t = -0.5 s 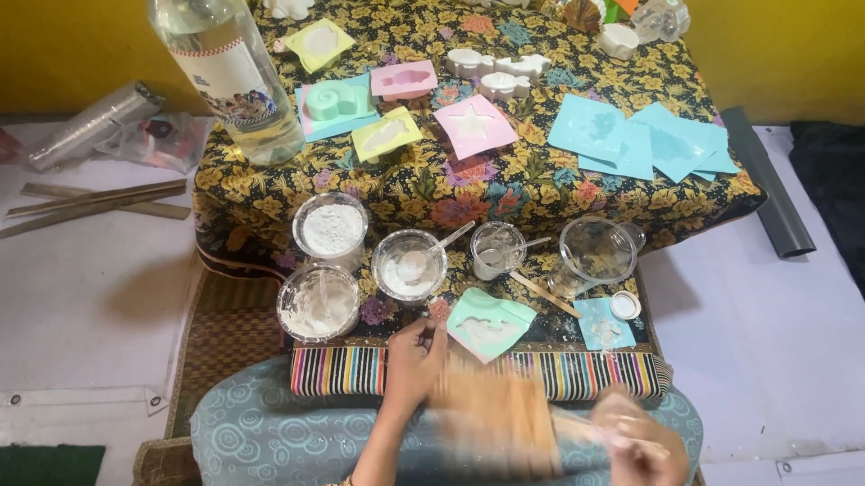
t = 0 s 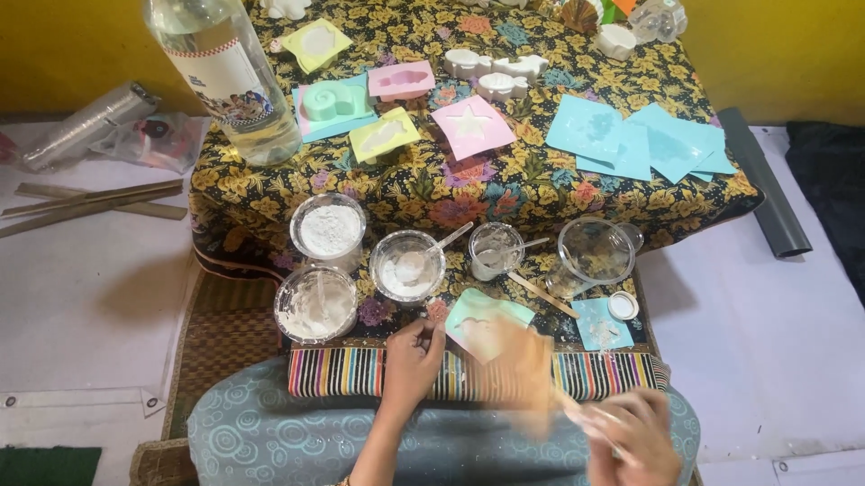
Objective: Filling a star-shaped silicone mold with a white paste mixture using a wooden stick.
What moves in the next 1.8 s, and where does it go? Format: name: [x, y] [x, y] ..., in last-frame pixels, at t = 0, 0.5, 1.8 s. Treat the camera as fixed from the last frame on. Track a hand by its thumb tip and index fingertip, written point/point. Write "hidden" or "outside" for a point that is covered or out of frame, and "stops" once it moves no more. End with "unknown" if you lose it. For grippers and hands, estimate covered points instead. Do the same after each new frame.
woven bamboo hand fan: [520, 373] [492, 437] [542, 403]
right hand: [606, 440]/[597, 439] [603, 421]/[599, 409] [659, 456]/[632, 428]

